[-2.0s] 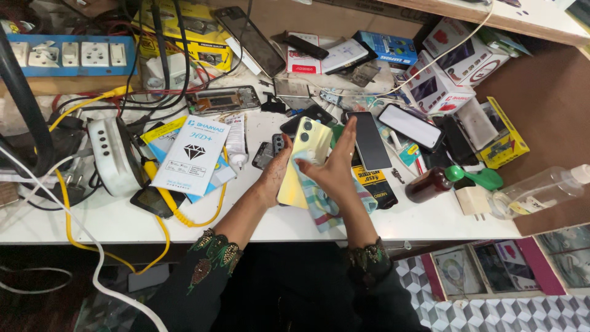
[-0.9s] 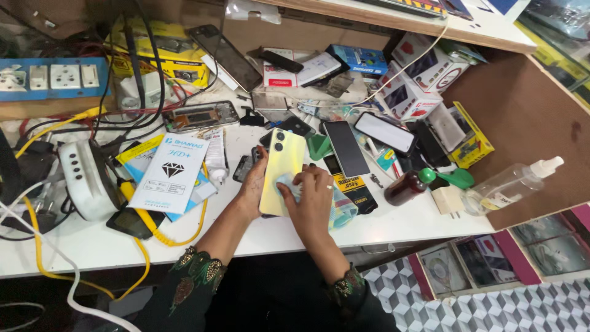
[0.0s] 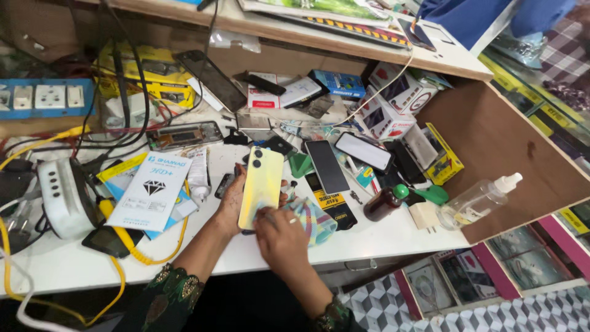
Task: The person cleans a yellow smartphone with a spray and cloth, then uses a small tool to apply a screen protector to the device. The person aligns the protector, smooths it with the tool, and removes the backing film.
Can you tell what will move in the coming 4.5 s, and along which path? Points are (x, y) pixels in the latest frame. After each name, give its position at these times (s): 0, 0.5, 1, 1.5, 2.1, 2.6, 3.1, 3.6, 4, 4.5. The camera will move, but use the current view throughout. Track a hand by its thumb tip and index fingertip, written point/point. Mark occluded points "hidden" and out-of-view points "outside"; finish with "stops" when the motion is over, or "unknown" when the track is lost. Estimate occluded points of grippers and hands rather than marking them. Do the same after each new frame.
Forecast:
pastel plaid cloth: (312, 219) (309, 217) (308, 217) (309, 218) (306, 218) (310, 221) (316, 220) (291, 227) (310, 222) (293, 231)
left hand: (235, 162)/(279, 173) (236, 163)/(275, 170) (235, 163)/(275, 169) (235, 161)/(275, 169) (234, 163)/(273, 169) (236, 164)/(272, 169) (237, 163)/(274, 168) (267, 203)/(273, 190) stops
right hand: (255, 227)/(258, 221) (269, 234)/(274, 223) (268, 234)/(273, 221) (262, 239)/(260, 219) (262, 249)/(263, 225) (249, 233)/(255, 210) (254, 215)/(259, 186) (278, 184)/(275, 167) (270, 197)/(257, 180) (272, 190)/(257, 175)

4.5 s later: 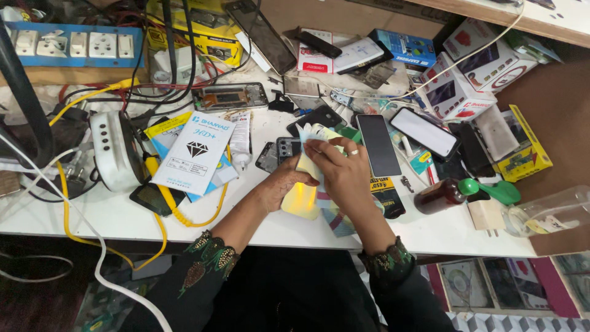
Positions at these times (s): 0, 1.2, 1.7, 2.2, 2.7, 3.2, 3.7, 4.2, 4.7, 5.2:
yellow smartphone: (308, 170) (310, 167) (308, 167) (304, 162) (303, 158) (293, 149) stops
pastel plaid cloth: (339, 216) (367, 203) (338, 204) (341, 199) (366, 205) (353, 195) (359, 202) stops
left hand: (313, 181)/(320, 162) (312, 178)/(321, 160) (311, 179)/(319, 160) (305, 174)/(324, 146) (306, 168)/(312, 152) (299, 155)/(306, 129) (299, 152)/(305, 125) (297, 152)/(302, 124) stops
right hand: (322, 166)/(306, 148) (323, 176)/(312, 154) (342, 167)/(335, 137) (365, 165)/(364, 150) (330, 183)/(322, 163) (335, 209)/(324, 194) (312, 197)/(304, 177) (310, 197)/(300, 180) (284, 205)/(294, 180) (300, 199)/(295, 179)

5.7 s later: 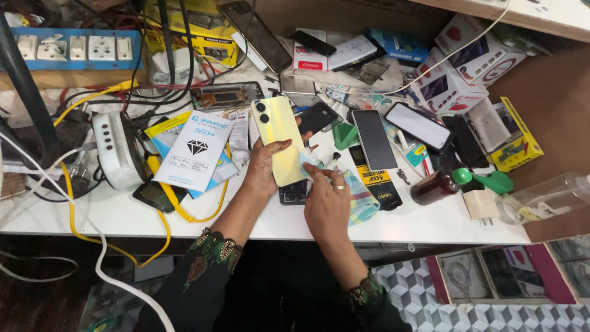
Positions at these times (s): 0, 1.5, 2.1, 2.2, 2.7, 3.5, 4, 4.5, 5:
yellow smartphone: (280, 140) (281, 140) (275, 138) (275, 137) (274, 138) (276, 140) (276, 141) (259, 132) (300, 169)
pastel plaid cloth: (356, 196) (355, 192) (356, 195) (356, 194) (353, 194) (337, 195) stops
left hand: (289, 145)/(289, 118) (288, 143)/(289, 117) (280, 138)/(284, 113) (281, 138)/(283, 114) (281, 138)/(285, 115) (282, 137)/(285, 119) (283, 138)/(285, 120) (261, 127)/(266, 109) (286, 142)/(307, 144)
right hand: (315, 190)/(305, 167) (320, 187)/(319, 157) (296, 180)/(307, 156) (296, 179)/(306, 155) (294, 180)/(304, 157) (392, 181)/(384, 159) (391, 181)/(386, 158) (384, 168)/(393, 170) (326, 196)/(307, 173)

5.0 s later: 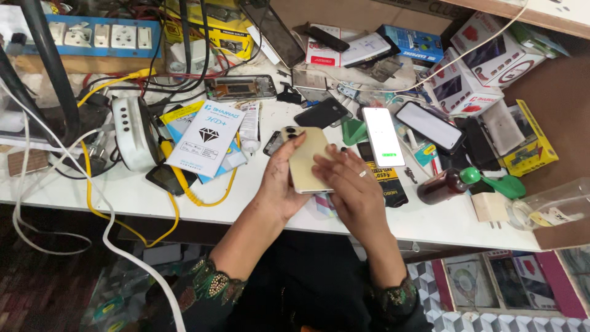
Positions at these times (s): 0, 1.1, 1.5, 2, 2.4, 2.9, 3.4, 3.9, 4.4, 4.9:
yellow smartphone: (311, 160) (355, 216) (360, 234) (364, 254) (364, 269) (365, 256) (247, 163) (270, 177) (282, 182) (307, 198)
pastel plaid cloth: (324, 203) (324, 203) (324, 203) (324, 203) (324, 203) (324, 203) (335, 186) (396, 123) (313, 114) (313, 114)
green and black screwdriver: (343, 153) (343, 153) (343, 153) (343, 153) (343, 153) (343, 153) (343, 153) (343, 153) (343, 153) (359, 160)
left hand: (298, 133)/(319, 137) (349, 227)/(356, 191) (347, 243)/(360, 211) (354, 267)/(366, 226) (362, 286)/(371, 246) (359, 275)/(364, 229) (259, 166)/(242, 149) (278, 178)/(264, 163) (288, 187)/(275, 164) (314, 204)/(308, 187)
right hand: (334, 188)/(317, 163) (365, 222)/(375, 186) (372, 250)/(388, 213) (379, 261)/(416, 223) (387, 274)/(415, 237) (392, 262)/(421, 218) (344, 197)/(353, 167) (438, 118)/(450, 120) (355, 142)/(343, 133) (369, 168)/(366, 160)

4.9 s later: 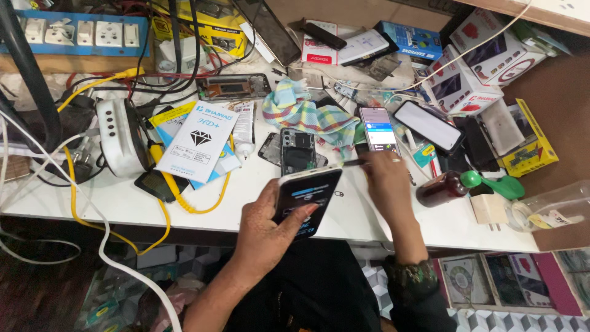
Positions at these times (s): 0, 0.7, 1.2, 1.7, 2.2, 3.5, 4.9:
yellow smartphone: (305, 202) (327, 207) (294, 183) (319, 173) (320, 195) (371, 246) (368, 251)
green and black screwdriver: (360, 162) (448, 194) (418, 215) (378, 243) (388, 211) outside outside
left hand: (313, 207)/(307, 189) (327, 218)/(323, 192) (285, 176)/(272, 156) (316, 203)/(272, 152) (331, 206)/(331, 190) (355, 260)/(382, 228) (373, 266)/(385, 239)
right hand: (368, 166)/(366, 158) (432, 181)/(435, 178) (300, 228)/(331, 203) (331, 212)/(357, 219) (375, 204)/(381, 197) (429, 301)/(464, 297) (440, 283)/(472, 286)

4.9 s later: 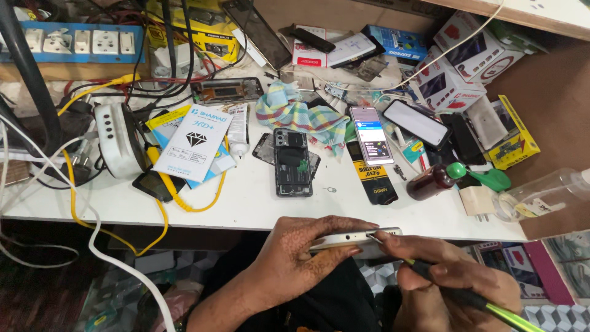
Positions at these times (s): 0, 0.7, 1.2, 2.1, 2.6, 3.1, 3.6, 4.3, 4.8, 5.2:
yellow smartphone: (352, 239) (359, 249) (364, 257) (353, 253) (324, 243) (320, 242) (318, 242) (308, 233) stops
green and black screwdriver: (452, 290) (418, 291) (419, 304) (465, 288) (456, 285) (448, 285) (448, 284) (439, 287) stops
left hand: (357, 252)/(368, 226) (359, 259)/(375, 232) (354, 266)/(378, 239) (334, 263)/(373, 234) (332, 249)/(364, 225) (340, 260)/(365, 228) (343, 257)/(367, 229) (342, 255)/(367, 223) stops
right hand: (421, 265)/(450, 267) (402, 296)/(409, 263) (399, 314)/(437, 306) (450, 287)/(454, 269) (425, 261)/(427, 258) (390, 264)/(421, 266) (396, 266)/(423, 267) (396, 263)/(415, 268) (396, 264)/(415, 269) (393, 267)/(417, 273)

